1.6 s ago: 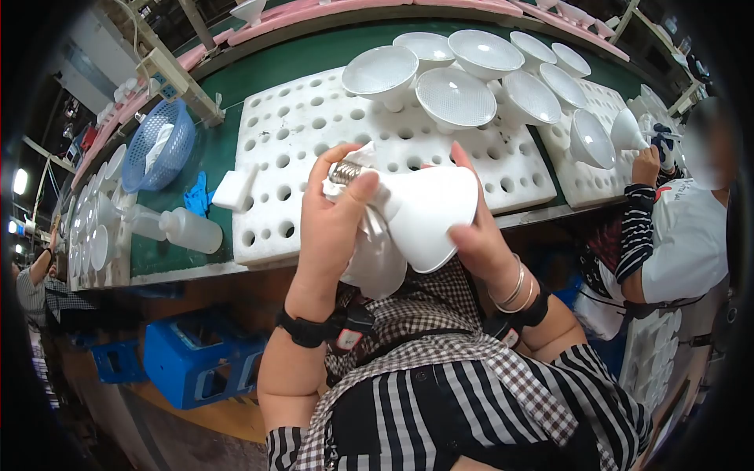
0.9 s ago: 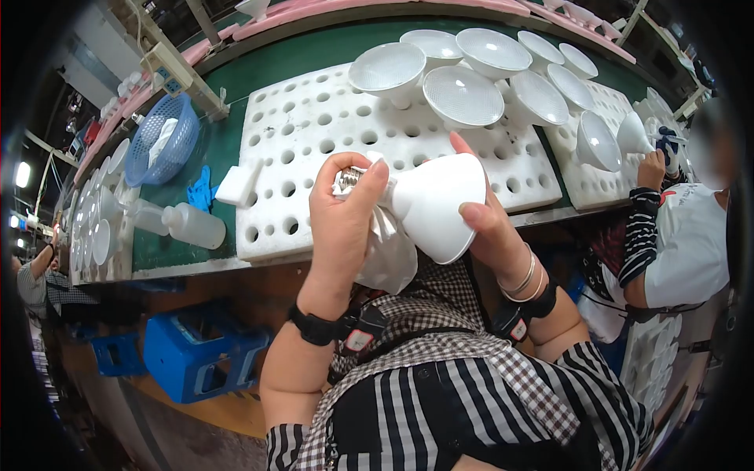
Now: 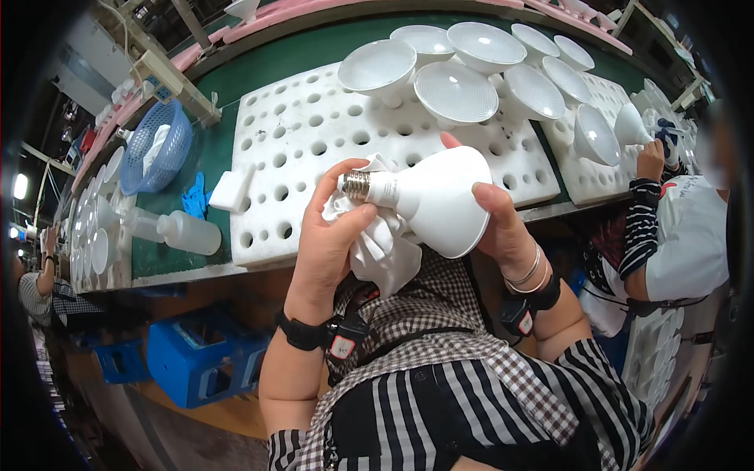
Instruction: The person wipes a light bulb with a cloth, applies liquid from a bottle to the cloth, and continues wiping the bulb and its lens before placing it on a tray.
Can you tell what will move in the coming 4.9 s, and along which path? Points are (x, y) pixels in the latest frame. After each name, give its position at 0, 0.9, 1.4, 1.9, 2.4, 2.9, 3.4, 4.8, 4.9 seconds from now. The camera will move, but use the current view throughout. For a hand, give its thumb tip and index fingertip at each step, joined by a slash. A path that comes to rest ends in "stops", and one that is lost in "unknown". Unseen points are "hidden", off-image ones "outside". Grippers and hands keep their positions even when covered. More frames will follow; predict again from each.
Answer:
white reflector light bulb: (434, 198) (425, 195) (422, 180) (420, 176) (421, 179) (417, 192) (410, 195) (425, 174) (426, 178)
white wiping cloth: (382, 245) (376, 245) (365, 231) (359, 238) stops
white sponge block: (231, 191) (231, 191) (231, 191) (231, 191) (298, 160) (319, 157) (328, 174) (321, 138) (330, 149)
left hand: (376, 204)/(366, 162) (383, 193)/(365, 165) (350, 151)/(356, 129) (288, 137)/(281, 125) (309, 184)/(300, 152) (323, 190)/(331, 160) (346, 200)/(359, 170) (319, 142)/(333, 130) (339, 159)/(338, 129)
right hand: (474, 187)/(444, 146) (463, 188)/(437, 137) (450, 163)/(438, 139) (450, 158)/(439, 136) (449, 173)/(441, 137) (434, 206)/(442, 134) (421, 208)/(437, 134) (478, 159)/(439, 136) (487, 139)/(415, 149)

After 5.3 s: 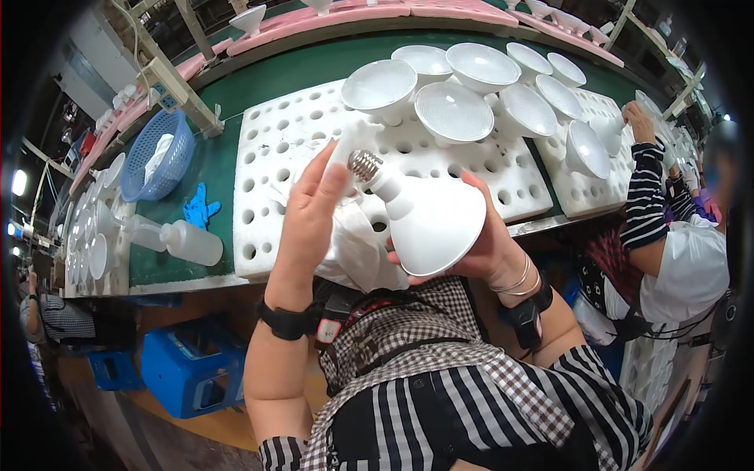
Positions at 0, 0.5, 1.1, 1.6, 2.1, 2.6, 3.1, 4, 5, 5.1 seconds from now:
white reflector light bulb: (426, 215) (414, 199) (419, 209) (432, 196) (438, 229) (433, 202) (443, 192) (453, 217) (421, 216) (417, 198)
white wiping cloth: (357, 245) (357, 245) (357, 245) (356, 225) (396, 233) (389, 217) (329, 204) (362, 206) (338, 170) (338, 170)
white sponge block: (352, 146) (338, 156) (365, 158) (270, 176) stops
left hand: (347, 168)/(348, 145) (353, 148)/(357, 152) (368, 183)/(382, 159) (346, 212)/(336, 176) (404, 187)/(395, 180) (365, 140)/(360, 169) (254, 143)/(276, 137) (325, 105)/(320, 126) (387, 225)/(410, 227) (416, 244)/(433, 259)
right hand: (470, 166)/(399, 191) (454, 211)/(430, 158) (466, 168)/(404, 180) (478, 160)/(413, 167) (464, 175)/(406, 184) (426, 255)/(456, 139) (492, 154)/(431, 164) (503, 178)/(434, 185) (401, 269)/(395, 205) (410, 254)/(404, 211)

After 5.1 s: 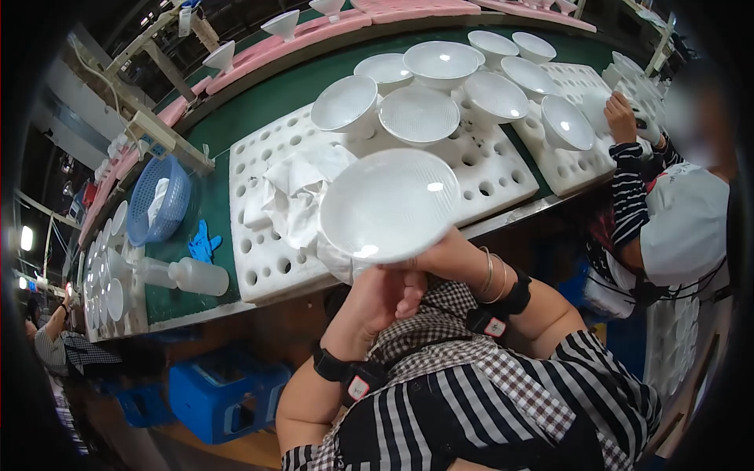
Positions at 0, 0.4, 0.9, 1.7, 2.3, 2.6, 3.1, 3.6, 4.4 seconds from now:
white reflector light bulb: (390, 207) (378, 202) (353, 214) (374, 202) (383, 190) (388, 191) (378, 184) (361, 185) (359, 180)
white sponge block: (257, 206) (257, 206) (257, 206) (257, 206) (257, 206) (257, 206) (257, 206) (278, 204) (327, 198)
left hand: (398, 251)/(417, 263) (330, 234)/(318, 206) (319, 234)/(320, 220) (332, 238)/(332, 226) (346, 211)/(347, 203) (350, 195)/(349, 198) (335, 209)/(340, 208) (271, 209)/(253, 190) (351, 224)/(358, 188)
right hand: (387, 262)/(376, 222) (399, 240)/(404, 210) (397, 250)/(374, 196) (402, 242)/(409, 174) (412, 206)/(398, 201) (412, 222)/(414, 170) (411, 221)/(409, 179) (400, 216)/(393, 183) (390, 214)/(383, 183)

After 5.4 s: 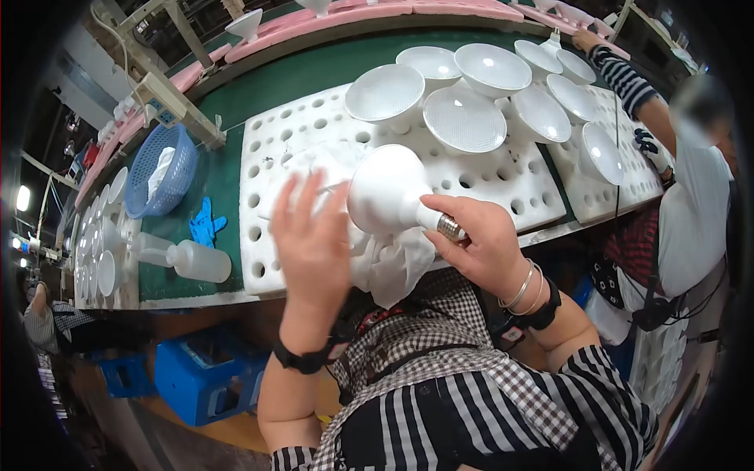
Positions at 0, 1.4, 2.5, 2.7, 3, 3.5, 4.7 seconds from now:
white reflector light bulb: (395, 193) (437, 204) (438, 210) (438, 211) (440, 214) (443, 209) (305, 30)
white wiping cloth: (371, 245) (364, 198) (369, 194) (369, 198) (413, 170) (370, 209) (367, 213)
white sponge block: (311, 198) (283, 226) stops
left hand: (341, 214)/(342, 184) (342, 186)/(333, 175) (355, 157)/(343, 145) (340, 188)/(338, 168) (391, 196)/(406, 171) (354, 239)/(355, 226) (295, 291)/(306, 261)
right hand: (430, 235)/(427, 200) (476, 232)/(489, 208) (475, 246)/(485, 223) (474, 247)/(485, 224) (469, 244)/(477, 218) (481, 241)/(492, 218) (329, 4)/(329, 13)

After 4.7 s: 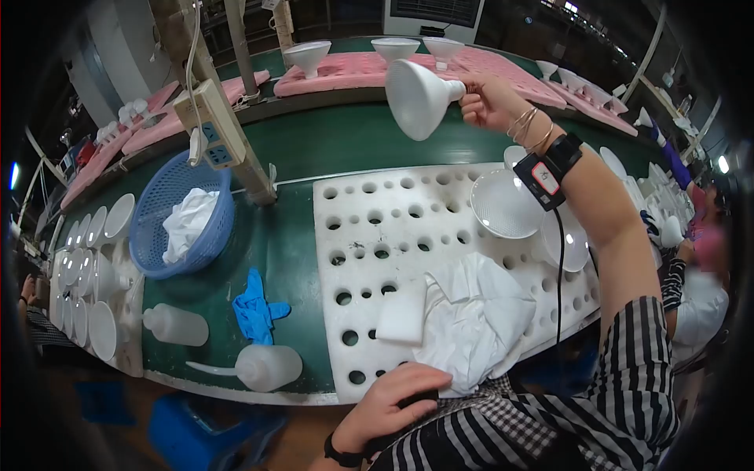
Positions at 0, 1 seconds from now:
white reflector light bulb: (421, 98) (399, 131)
left hand: (433, 406)/(447, 378) (427, 407)/(444, 395)
right hand: (455, 78)/(457, 90) (418, 100)/(420, 117)

